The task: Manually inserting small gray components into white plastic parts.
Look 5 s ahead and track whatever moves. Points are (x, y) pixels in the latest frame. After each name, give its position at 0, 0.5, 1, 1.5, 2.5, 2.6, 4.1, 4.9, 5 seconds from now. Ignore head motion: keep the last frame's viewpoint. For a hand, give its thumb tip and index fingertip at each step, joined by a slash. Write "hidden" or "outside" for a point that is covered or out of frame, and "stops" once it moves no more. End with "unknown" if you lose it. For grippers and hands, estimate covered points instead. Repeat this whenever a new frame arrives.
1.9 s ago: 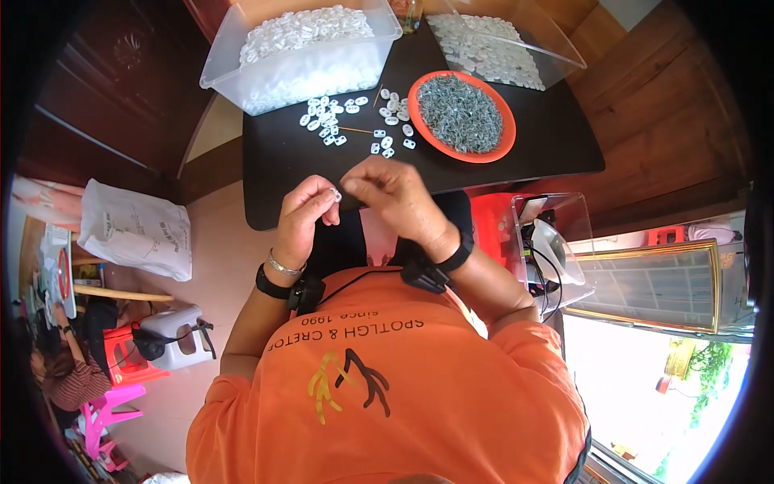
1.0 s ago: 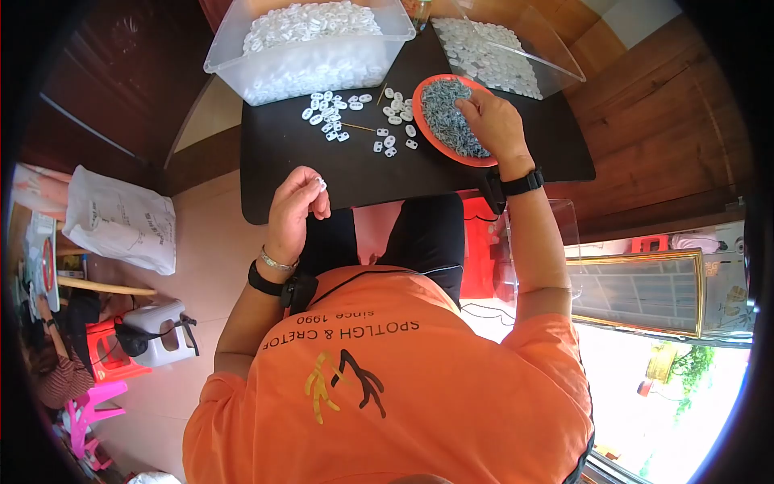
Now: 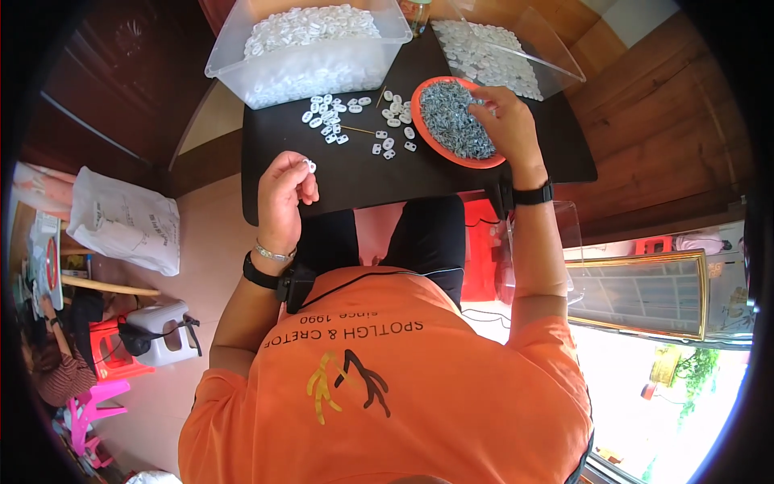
white two-hole plastic insert: (311, 166) (351, 184) (337, 184) (331, 185) (348, 168) (348, 167) (348, 183) stops
left hand: (303, 162)/(309, 171) (344, 180)/(349, 191) (331, 182)/(335, 193) (325, 183)/(330, 193) (341, 167)/(347, 179) (341, 166)/(348, 177) (341, 183)/(341, 192) stops
right hand: (475, 103)/(477, 96) (359, 195)/(357, 178) (428, 137)/(426, 126) (454, 115)/(458, 111) (451, 102)/(448, 116) (436, 108)/(434, 123) (351, 169)/(355, 177) stops

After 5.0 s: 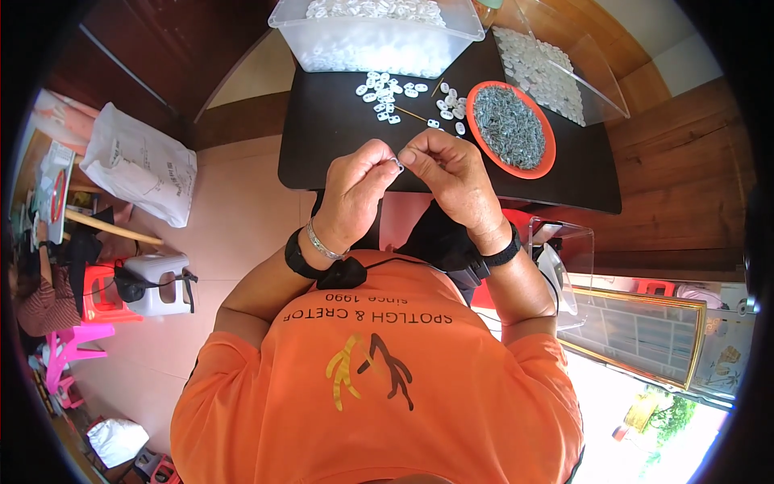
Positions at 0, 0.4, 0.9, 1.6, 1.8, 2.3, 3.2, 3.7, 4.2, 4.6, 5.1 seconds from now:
white two-hole plastic insert: (399, 166) (392, 162) (350, 150) (344, 151) (344, 151) (338, 145) (386, 146) (381, 156) (382, 159) (383, 159) (393, 160)
small gray metal spring: (399, 159) (391, 159) (352, 141) (346, 144) (346, 144) (340, 136) (388, 136) (382, 148) hidden hidden hidden
white oval plastic shell: hidden hidden hidden hidden (442, 110) (430, 98) (399, 125) (388, 138) (385, 147) (387, 146) (400, 152)
left hand: (391, 165)/(388, 173) (390, 166)/(385, 175) (346, 148)/(349, 159) (337, 148)/(342, 159) (337, 148)/(340, 159) (333, 141)/(339, 152) (377, 140)/(381, 151) (374, 150)/(377, 162) (375, 154)/(373, 168) (375, 152)/(378, 163) (385, 161)/(382, 162)
right hand: (406, 155)/(407, 162) (398, 159)/(401, 166) (422, 117)/(422, 115) (455, 111)/(450, 107) (449, 112)/(444, 106) (436, 98)/(432, 93) (415, 129)/(409, 123) (400, 146)/(397, 135) (395, 156)/(390, 143) (378, 173)/(389, 142) (392, 175)/(401, 147)

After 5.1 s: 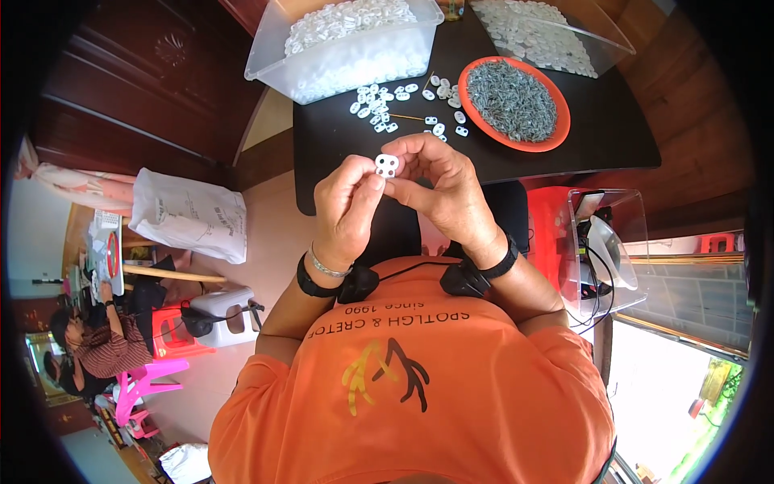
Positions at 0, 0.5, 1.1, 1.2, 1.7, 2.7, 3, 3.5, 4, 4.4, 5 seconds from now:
white two-hole plastic insert: (386, 171) (384, 184) (383, 187) (382, 188) (383, 192) (384, 189) (385, 188) (388, 184) hidden hidden hidden
white oval plastic shell: (387, 162) (384, 173) (384, 177) (382, 179) (384, 185) (386, 186) (386, 183) (389, 180) hidden hidden hidden
left hand: (376, 174)/(377, 175) (377, 188)/(372, 159) (380, 190)/(374, 165) (380, 191)/(373, 166) (380, 198)/(373, 172) (380, 194)/(377, 173) (376, 193)/(376, 173) (376, 185)/(379, 175) (365, 187)/(367, 189) (348, 162)/(356, 169) (346, 167)/(356, 175)
right hand: (385, 186)/(387, 157) (389, 201)/(384, 164) (390, 201)/(382, 169) (390, 203)/(381, 171) (389, 206)/(381, 180) (390, 202)/(380, 179) (392, 203)/(381, 170) (392, 196)/(384, 170) (471, 54)/(477, 35) (444, 52)/(443, 40) (466, 66)/(463, 60)

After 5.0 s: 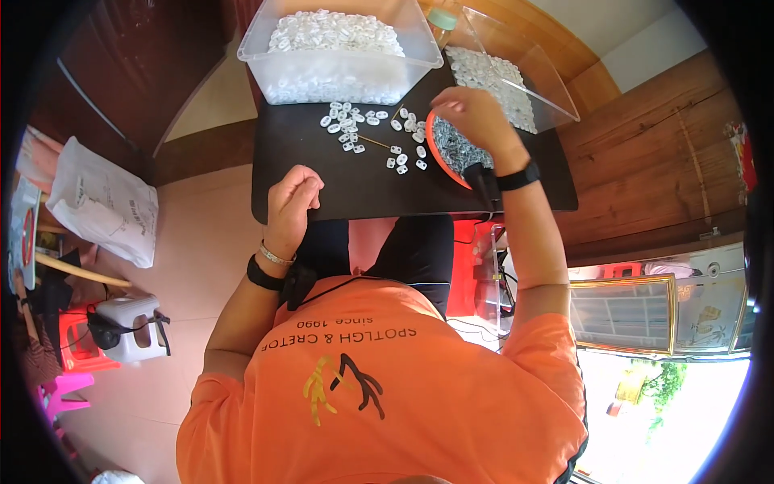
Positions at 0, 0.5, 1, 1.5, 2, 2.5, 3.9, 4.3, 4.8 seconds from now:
white two-hole plastic insert: hidden hidden hidden hidden (367, 205) (371, 205) (344, 189) stops
left hand: (313, 179)/(319, 188) (317, 182)/(322, 190) (320, 182)/(323, 190) (319, 181)/(324, 190) (363, 205)/(361, 209) (363, 200)/(367, 210) (338, 184)/(343, 195) stops
right hand: (442, 108)/(440, 102) (391, 125)/(390, 122) (390, 127)/(387, 124) (388, 126)/(390, 120) (373, 203)/(371, 200) (378, 213)/(377, 198) (468, 135)/(475, 140) stops

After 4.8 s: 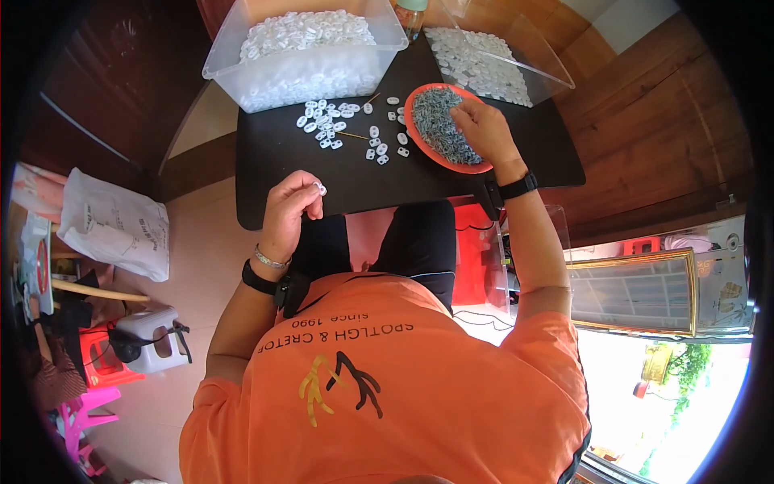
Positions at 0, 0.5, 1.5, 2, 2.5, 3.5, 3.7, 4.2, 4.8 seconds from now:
white two-hole plastic insert: (322, 189) (322, 189) (322, 190) (321, 179) (329, 191) (339, 196) (340, 197) (340, 198) (333, 188)
left hand: (315, 185)/(321, 194) (314, 185)/(321, 195) (315, 186)/(321, 196) (315, 177)/(321, 187) (327, 191)/(329, 199) (334, 198)/(334, 205) (334, 199)/(334, 207) (336, 200)/(335, 206) (332, 190)/(334, 199)
right hand: (454, 116)/(457, 115) (429, 125)/(425, 121) (437, 122)/(442, 121) (408, 135)/(409, 131) (344, 183)/(341, 180) (354, 190)/(352, 188) (355, 191)/(353, 189) (353, 194)/(354, 191) (353, 185)/(347, 175)

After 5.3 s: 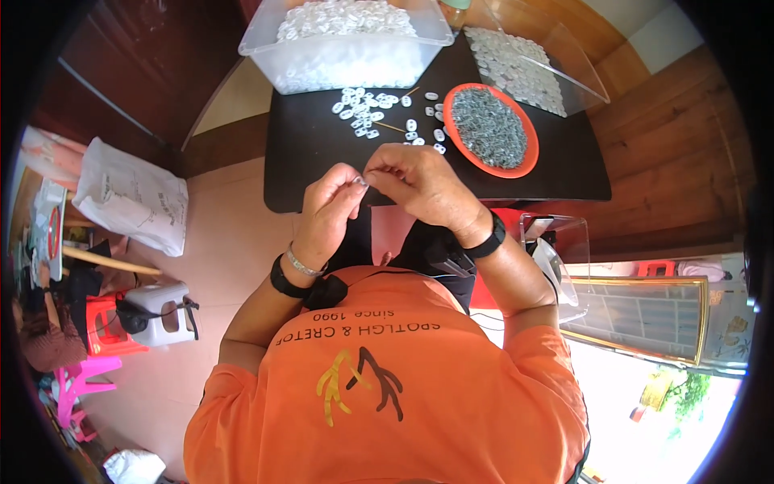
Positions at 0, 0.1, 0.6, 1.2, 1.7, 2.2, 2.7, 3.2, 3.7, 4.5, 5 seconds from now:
white two-hole plastic insert: (360, 181) (360, 186) (362, 190) (332, 172) (335, 177) (336, 171) (353, 168) (354, 171) (348, 173) (345, 177) (351, 178)
small gray metal spring: (364, 178) (363, 182) (363, 185) (333, 164) (339, 169) (337, 164) (357, 160) (358, 164) (350, 166) (348, 170) (354, 173)
white oval plastic shell: (411, 125) (411, 125) (411, 125) (411, 125) (403, 108) (383, 153) (377, 159) (364, 171) (359, 172) (367, 167) (360, 180)
left hand: (361, 184)/(362, 192) (361, 187)/(361, 196) (362, 190)/(361, 201) (327, 170)/(332, 182) (332, 175)/(336, 185) (331, 171)/(336, 181) (348, 167)/(354, 176) (347, 170)/(355, 177) (341, 174)/(349, 178) stops
right hand: (376, 178)/(373, 175) (375, 180)/(375, 178) (374, 188)/(379, 188) (414, 117)/(417, 116) (405, 114)/(403, 107) (391, 155)/(384, 149) (389, 157)/(380, 152) (373, 171)/(367, 159) (367, 179)/(359, 158) (379, 172)/(374, 159) (368, 184)/(360, 172)

